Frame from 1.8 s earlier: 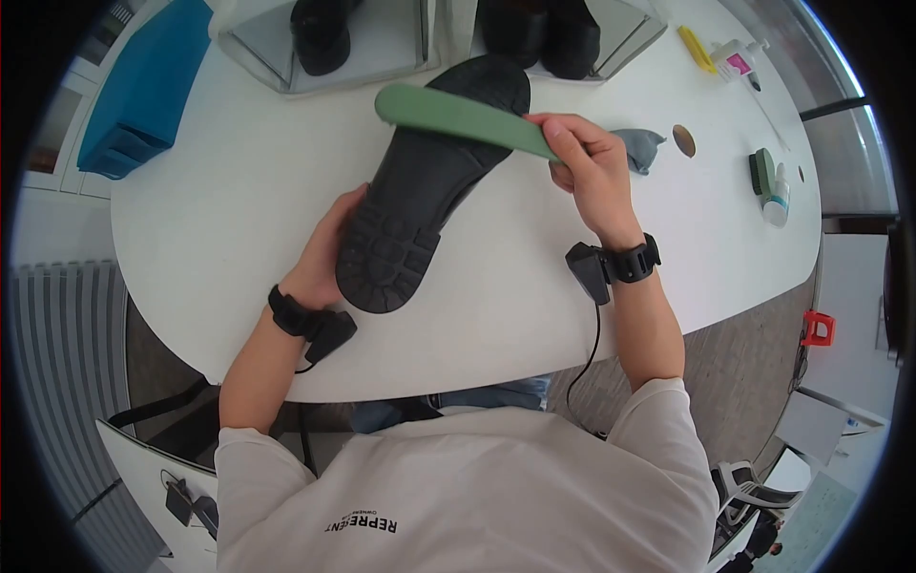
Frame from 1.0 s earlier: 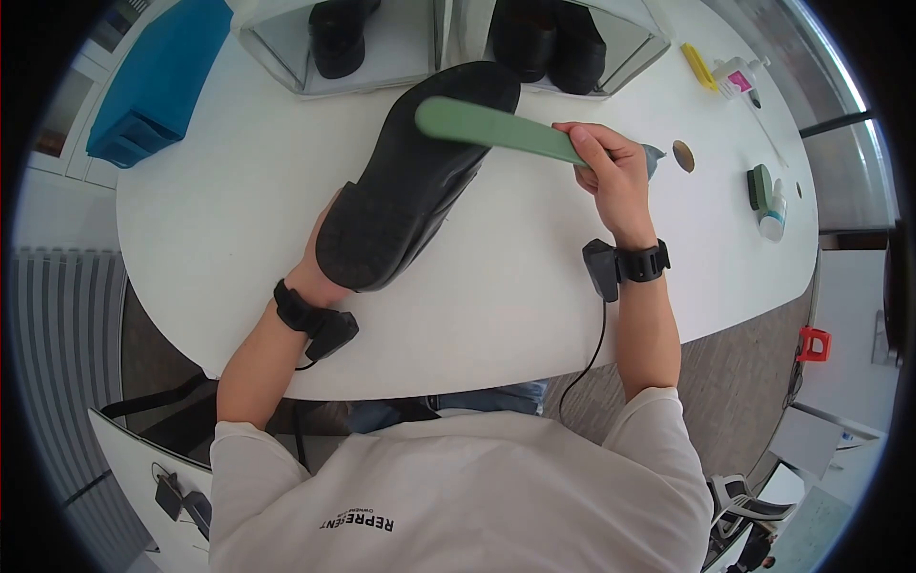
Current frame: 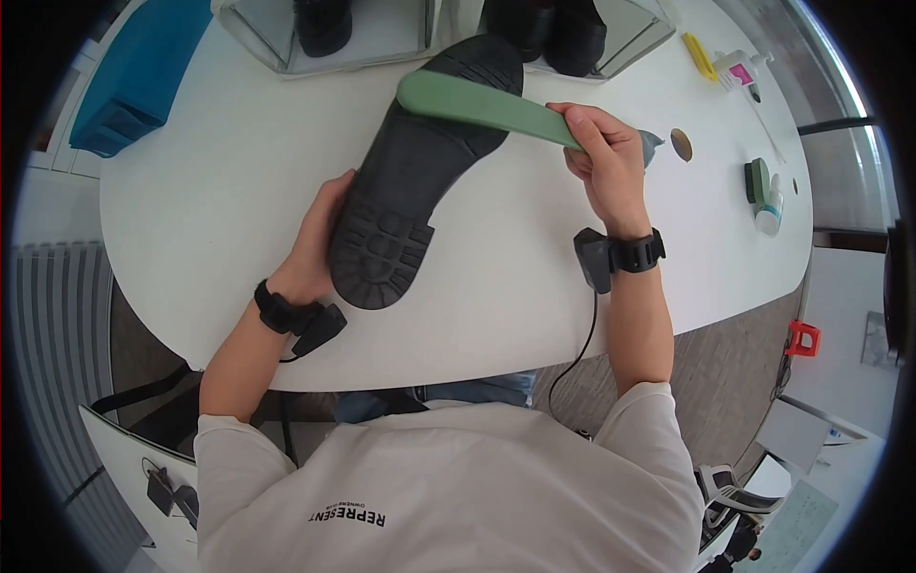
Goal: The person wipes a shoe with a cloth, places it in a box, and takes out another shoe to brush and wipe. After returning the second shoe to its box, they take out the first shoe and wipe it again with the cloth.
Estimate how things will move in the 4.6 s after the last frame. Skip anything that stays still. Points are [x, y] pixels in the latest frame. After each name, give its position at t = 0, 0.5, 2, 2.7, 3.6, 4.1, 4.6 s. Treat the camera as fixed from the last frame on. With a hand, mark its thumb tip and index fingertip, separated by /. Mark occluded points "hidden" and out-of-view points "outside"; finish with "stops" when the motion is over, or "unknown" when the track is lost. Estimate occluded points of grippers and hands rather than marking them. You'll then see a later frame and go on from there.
black leather shoe: [415, 170] [413, 169] [398, 159] [407, 176] [410, 179] [419, 184] [426, 210]
long-handled green shoe brush: [494, 109] [484, 117] [540, 77] [522, 87] [525, 82] [502, 124] [469, 174]
left hand: [348, 175]/[392, 184] [344, 171]/[392, 179] [336, 193]/[362, 174] [343, 176]/[383, 185] [343, 177]/[385, 184] [354, 176]/[397, 189] [359, 175]/[399, 188]
right hand: [572, 109]/[547, 107] [566, 112]/[540, 111] [595, 101]/[570, 98] [583, 105]/[557, 102] [583, 104]/[557, 102] [577, 112]/[551, 116] [544, 136]/[526, 139]

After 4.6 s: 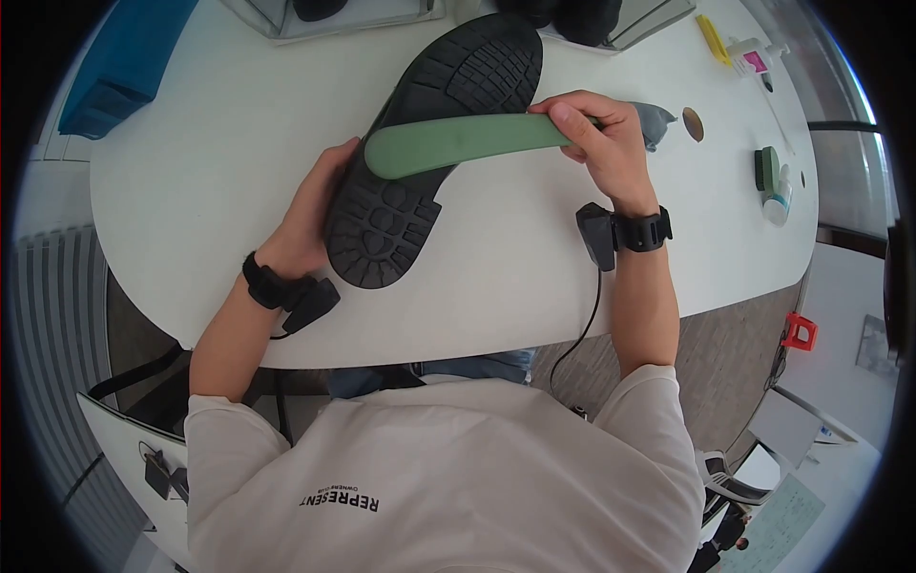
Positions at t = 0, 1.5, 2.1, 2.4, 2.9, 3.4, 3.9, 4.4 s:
black leather shoe: [425, 176] [392, 81] [384, 103] [407, 114] [409, 123] [392, 175] [405, 179] [377, 139]
long-handled green shoe brush: [472, 139] [588, 73] [567, 80] [551, 89] [564, 57] [528, 154] [521, 178] [487, 213]
left hand: [353, 139]/[397, 153] [285, 146]/[296, 109] [286, 107]/[294, 92] [321, 106]/[330, 83] [394, 75]/[372, 83] [343, 151]/[334, 121] [396, 133]/[373, 82] [363, 92]/[339, 45]
right hand: [555, 102]/[536, 105] [621, 78]/[627, 109] [608, 80]/[618, 113] [598, 83]/[610, 117] [605, 72]/[609, 101] [587, 170]/[577, 184] [583, 188]/[568, 197] [549, 211]/[541, 210]

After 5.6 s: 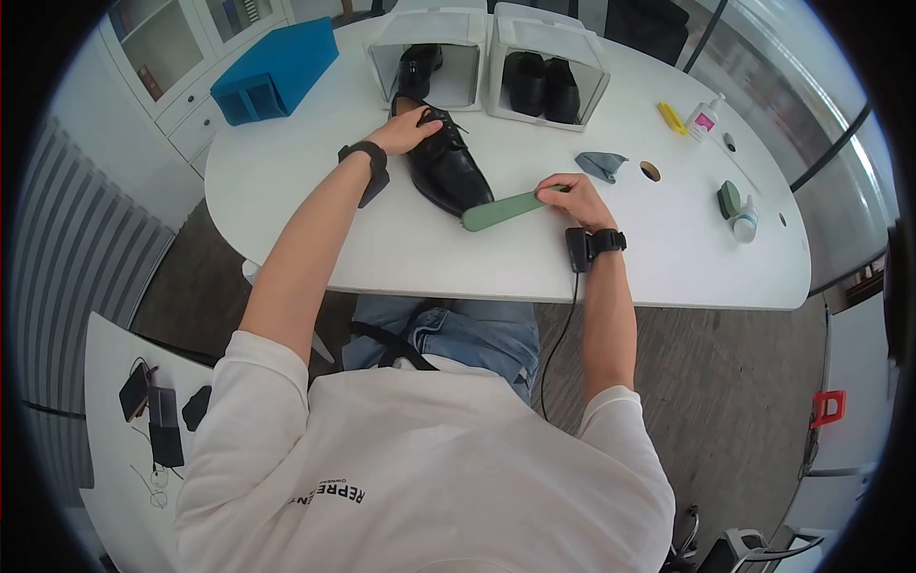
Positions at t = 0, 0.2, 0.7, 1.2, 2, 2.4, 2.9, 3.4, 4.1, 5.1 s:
long-handled green shoe brush: [507, 208] [509, 194] [492, 176] [493, 186] [482, 168] [486, 168] [489, 167] [488, 159] [491, 171] [491, 188]
right hand: [542, 191]/[542, 192] [544, 180]/[544, 184] [527, 167]/[526, 173] [526, 169]/[526, 182] [524, 168]/[515, 167] [524, 176]/[517, 166] [525, 178]/[517, 171] [526, 179]/[520, 163] [531, 185]/[521, 173] [536, 195]/[522, 183]

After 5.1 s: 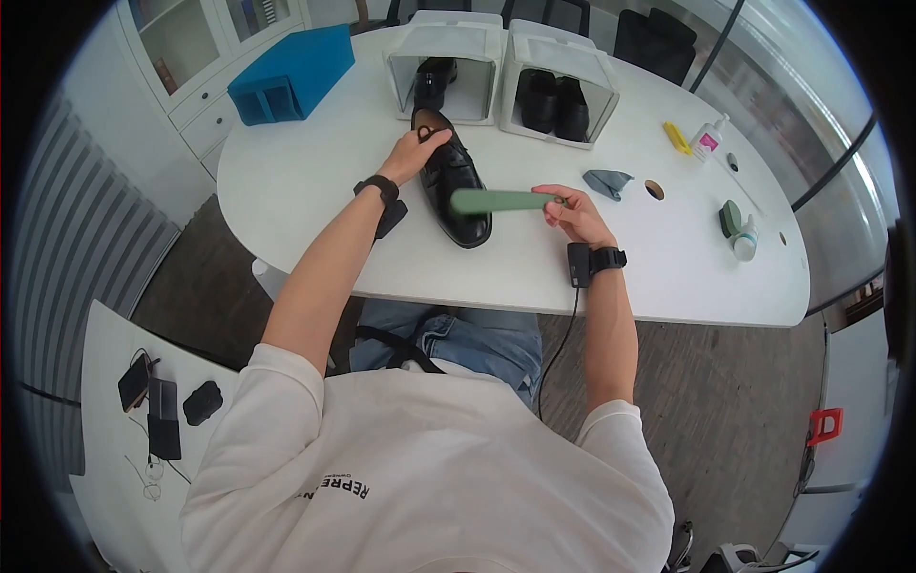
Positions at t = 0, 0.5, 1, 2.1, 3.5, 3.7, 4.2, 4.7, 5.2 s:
black leather shoe: [452, 179] [447, 177] [433, 175] [421, 178] [423, 182] [434, 180] [446, 183] stops
long-handled green shoe brush: [502, 201] [506, 210] [492, 194] [479, 178] [482, 182] [486, 176] [482, 171] [481, 153] [476, 158]
left hand: [448, 132]/[440, 141] [436, 133]/[434, 145] [403, 134]/[393, 132] [385, 142]/[406, 142] [390, 145]/[411, 146] [389, 143]/[411, 143] [404, 150]/[419, 145] stops
right hand: [546, 209]/[532, 197] [543, 209]/[532, 196] [534, 199]/[522, 189] [522, 191]/[508, 181] [523, 187]/[510, 177] [526, 184]/[515, 174] [523, 183]/[512, 171] [518, 177]/[509, 165] [516, 176]/[506, 165]

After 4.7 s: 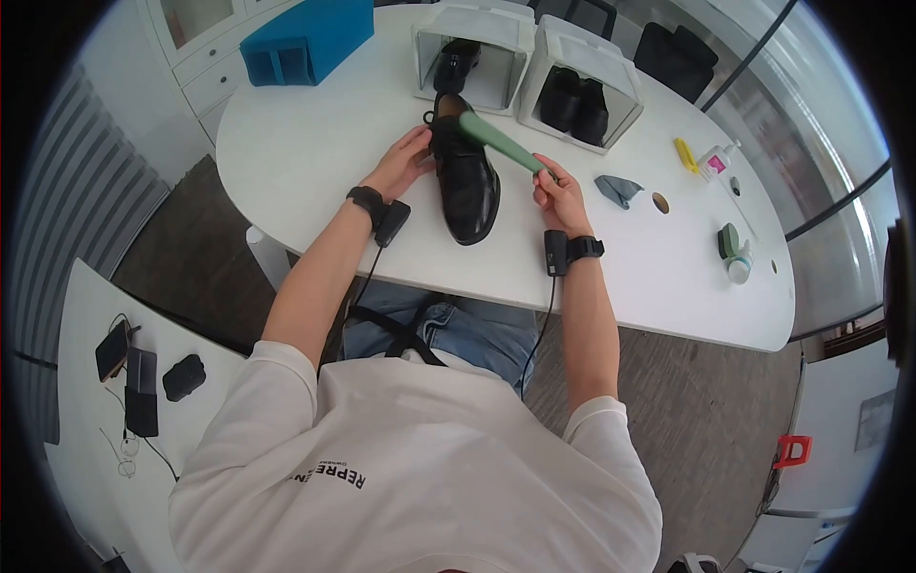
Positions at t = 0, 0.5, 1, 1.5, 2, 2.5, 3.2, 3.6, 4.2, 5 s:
black leather shoe: [464, 169] [464, 169] [438, 162] [442, 171] [440, 172] [439, 171] [454, 177] [457, 177] [446, 174] [440, 174]
long-handled green shoe brush: [502, 143] [497, 148] [493, 166] [494, 164] [505, 157] [497, 161] [500, 149] [507, 142] [512, 140] [507, 150]
left hand: [427, 130]/[441, 126] [425, 129]/[439, 126] [404, 117]/[432, 124] [417, 125]/[434, 133] [420, 129]/[437, 137] [418, 128]/[436, 135] [424, 134]/[442, 137] [426, 135]/[443, 137] [418, 131]/[436, 136] [414, 125]/[435, 136]

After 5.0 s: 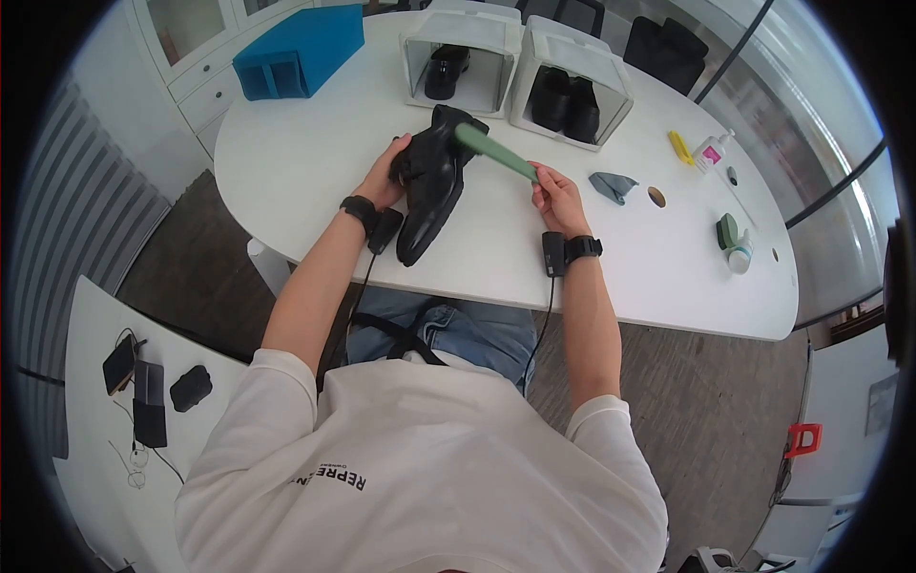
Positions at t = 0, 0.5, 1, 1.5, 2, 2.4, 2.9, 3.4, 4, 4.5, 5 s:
black leather shoe: [434, 179] [435, 178] [437, 179] [440, 180] [441, 181] [445, 182] [449, 180] [448, 167] [445, 153] [445, 154] [453, 158]
long-handled green shoe brush: [498, 152] [507, 146] [522, 139] [520, 135] [499, 144] [493, 150] [501, 126] [510, 86] [517, 71] [514, 57] [521, 55]
left hand: [405, 133]/[427, 142] [406, 133]/[427, 142] [404, 136]/[426, 144] [410, 139]/[431, 147] [413, 138]/[436, 147] [421, 136]/[441, 145] [427, 136]/[443, 144] [433, 140]/[424, 139] [437, 147]/[420, 137] [441, 156]/[420, 144] [452, 168]/[428, 150]
right hand: [543, 167]/[529, 162] [549, 165]/[534, 162] [558, 164]/[544, 158] [551, 166]/[544, 156] [528, 173]/[523, 158] [526, 171]/[521, 157] [537, 147]/[528, 144] [553, 113]/[543, 107] [566, 100]/[552, 92] [569, 83]/[553, 80] [576, 77]/[559, 75]

